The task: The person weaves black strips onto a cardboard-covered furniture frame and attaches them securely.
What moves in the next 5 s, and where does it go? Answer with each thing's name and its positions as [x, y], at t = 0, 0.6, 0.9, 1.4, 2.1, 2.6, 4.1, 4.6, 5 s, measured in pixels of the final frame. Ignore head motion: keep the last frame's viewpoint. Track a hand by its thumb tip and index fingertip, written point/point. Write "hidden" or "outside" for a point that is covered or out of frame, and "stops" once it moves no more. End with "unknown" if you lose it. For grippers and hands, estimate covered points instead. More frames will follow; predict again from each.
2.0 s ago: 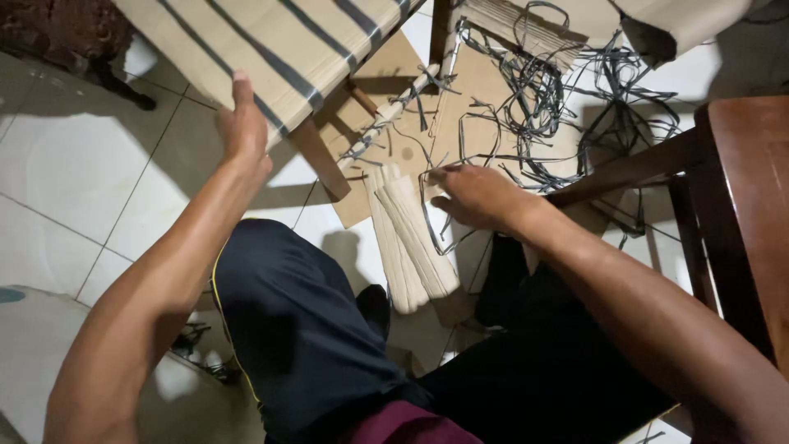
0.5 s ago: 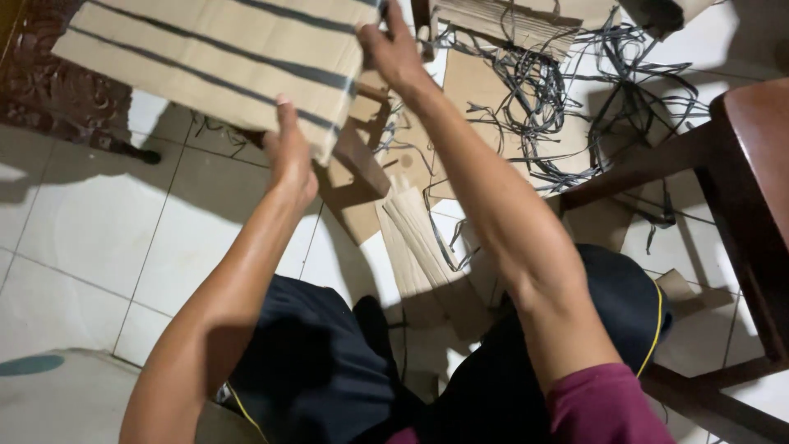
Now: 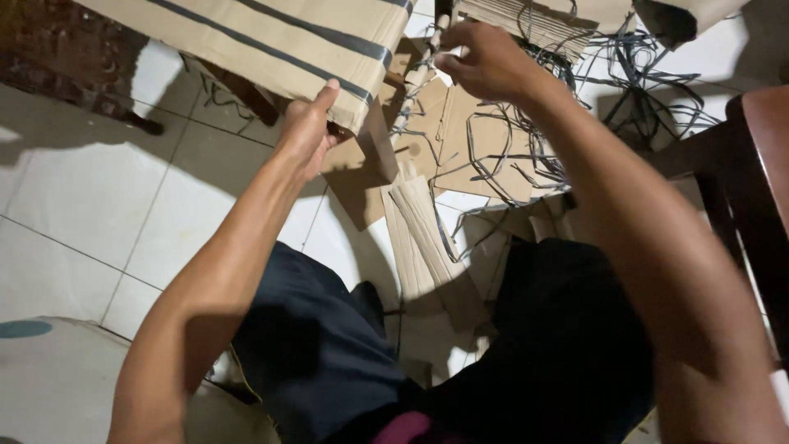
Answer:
cardboard-covered wooden chair with black stripes: [271, 37] [328, 55] [334, 74] [325, 52] [272, 12] [261, 1] outside stops
bundle of cardboard strips: [425, 247] [425, 247] [425, 247] [425, 247] [427, 229] [430, 232] [487, 219] [512, 227] [515, 247]
single folded cardboard strip: hidden hidden hidden hidden hidden hidden [500, 189] [541, 172] [614, 100]
left hand: [334, 81]/[349, 89] [382, 39]/[396, 52] [394, 106]/[371, 122] [422, 235]/[383, 223] [445, 226]/[397, 225] [443, 224]/[413, 232] [447, 243]/[466, 233] [492, 254]/[475, 223] [479, 255]/[473, 234]
right hand: [434, 56]/[438, 40] [517, 150]/[515, 106] [558, 237]/[544, 173] [506, 227]/[517, 208] [403, 67]/[393, 102] [394, 70]/[388, 109] [504, 152]/[521, 139] [603, 117]/[604, 113] [676, 77]/[684, 72]

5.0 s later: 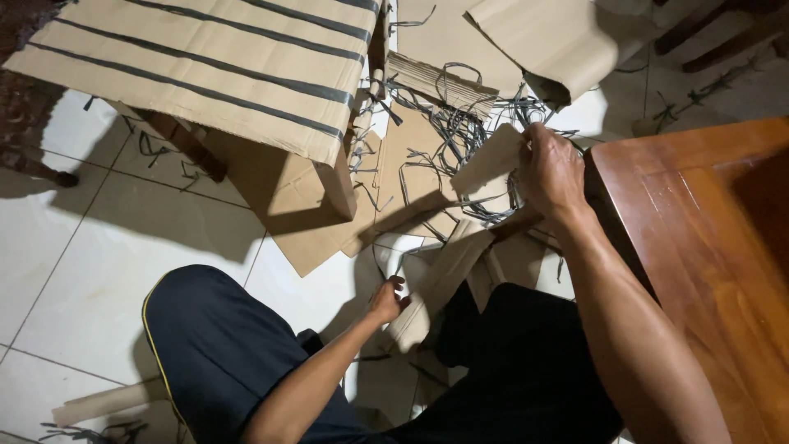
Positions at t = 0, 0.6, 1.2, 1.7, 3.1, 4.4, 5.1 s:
single folded cardboard strip: [487, 160] [443, 228] [440, 231] [432, 229] [343, 187] [334, 189] [345, 189]
left hand: [409, 299]/[402, 280] [397, 276]/[385, 257] [399, 280]/[388, 258] [402, 267]/[388, 248] [329, 168]/[306, 168] [338, 162]/[308, 165] [342, 155]/[297, 151]
right hand: [524, 145]/[528, 141] [480, 181]/[477, 173] [472, 187]/[468, 178] [464, 189]/[456, 183] [433, 207]/[430, 188] [437, 208]/[436, 191] [409, 225]/[411, 212]

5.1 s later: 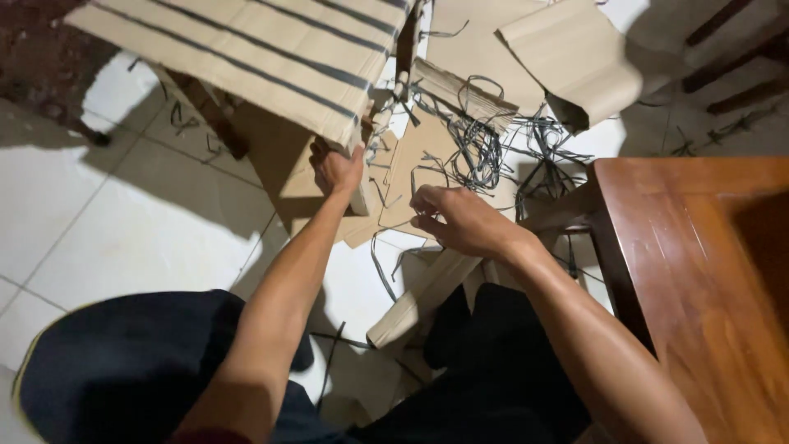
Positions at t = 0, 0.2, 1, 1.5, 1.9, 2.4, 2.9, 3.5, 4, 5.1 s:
single folded cardboard strip: [357, 179] [364, 183] [359, 190] [364, 188] [358, 195] [358, 196] [357, 202] [344, 212] [344, 206] [352, 219]
left hand: [360, 146]/[318, 134] [366, 147]/[327, 142] [373, 155]/[327, 147] [383, 158]/[330, 143] [377, 160]/[336, 139] [374, 158]/[340, 137] [377, 162]/[363, 139] [348, 187]/[339, 172] [356, 178]/[324, 158] [325, 299]/[296, 278]
right hand: [415, 219]/[419, 207] [409, 214]/[412, 200] [426, 206]/[432, 197] [425, 204]/[431, 198] [429, 197]/[432, 190] [436, 193]/[437, 188] [432, 188]/[437, 185] [443, 197]/[440, 193] [449, 198]/[450, 194] [446, 240]/[464, 241]

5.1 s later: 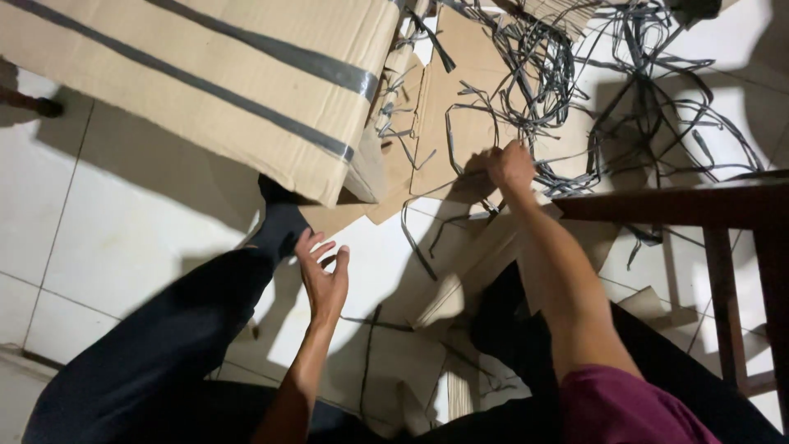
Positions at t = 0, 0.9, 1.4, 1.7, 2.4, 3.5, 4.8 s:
short black tying strip: [503, 142] [522, 62] [382, 141] [388, 134] [365, 131] [359, 137] [354, 148]
left hand: [346, 248]/[310, 227] [288, 237]/[279, 197] [378, 139]/[328, 95] [368, 135]/[338, 99] [352, 124]/[279, 72] [355, 138]/[354, 140] [361, 170]/[356, 175]
right hand: [488, 150]/[510, 149] [537, 34]/[531, 38] [383, 90]/[392, 80] [371, 104]/[387, 80] [344, 134]/[358, 87] [375, 158]/[366, 145] [367, 150]/[347, 136]

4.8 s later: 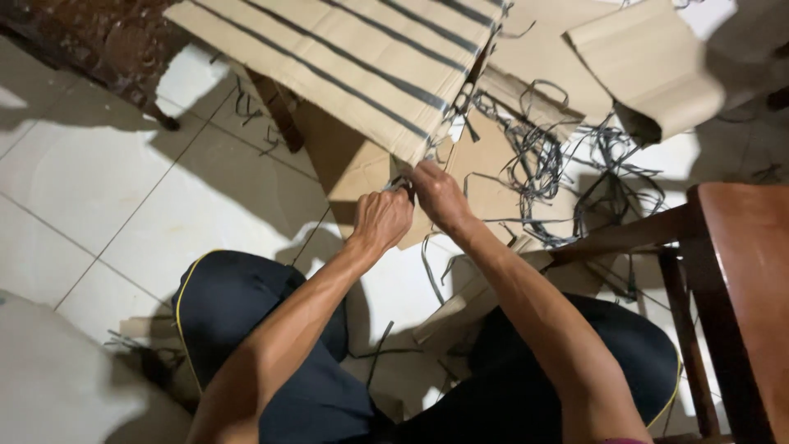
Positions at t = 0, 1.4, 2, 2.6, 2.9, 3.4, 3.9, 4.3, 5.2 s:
single folded cardboard strip: [413, 191] [422, 211] stops
short black tying strip: [404, 183] [428, 176] [433, 184] [432, 185] [430, 187] [426, 187] [423, 184] [419, 185] [427, 181]
left hand: [405, 201]/[399, 206] [408, 176]/[411, 182] [382, 180]/[381, 176] [386, 182]/[386, 172] [393, 178]/[405, 166] [403, 171]/[399, 177] [404, 174]/[404, 177] [403, 176]/[402, 184] [403, 181]/[405, 187]
right hand: [414, 184]/[405, 170] [421, 181]/[420, 176] [435, 165]/[441, 168] [424, 176]/[426, 170] [428, 182]/[426, 172] [414, 173]/[420, 179] [414, 182]/[403, 189] [405, 186]/[397, 195] [414, 181]/[411, 185]

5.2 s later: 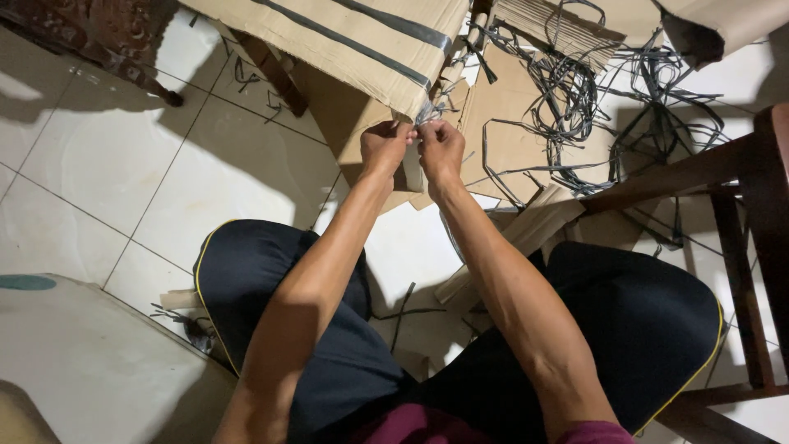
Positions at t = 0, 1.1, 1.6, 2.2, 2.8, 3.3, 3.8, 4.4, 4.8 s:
short black tying strip: [418, 123] [416, 116] [416, 121] [427, 93] [427, 93] [427, 93] [427, 93] [427, 93] hidden
left hand: [410, 125]/[413, 131] [412, 126]/[396, 137] [401, 122]/[393, 124] [404, 151]/[390, 138] [206, 302]/[175, 303] [249, 238]/[243, 247] [263, 246]/[260, 255] [276, 294]/[271, 300] [276, 302]/[272, 304]
right hand: [423, 123]/[420, 128] [419, 112]/[414, 124] [429, 111]/[425, 126] [421, 173]/[415, 178] [398, 292]/[388, 295] [418, 356]/[415, 355] [626, 344]/[638, 343] [546, 116]/[579, 101] [572, 106]/[603, 86]

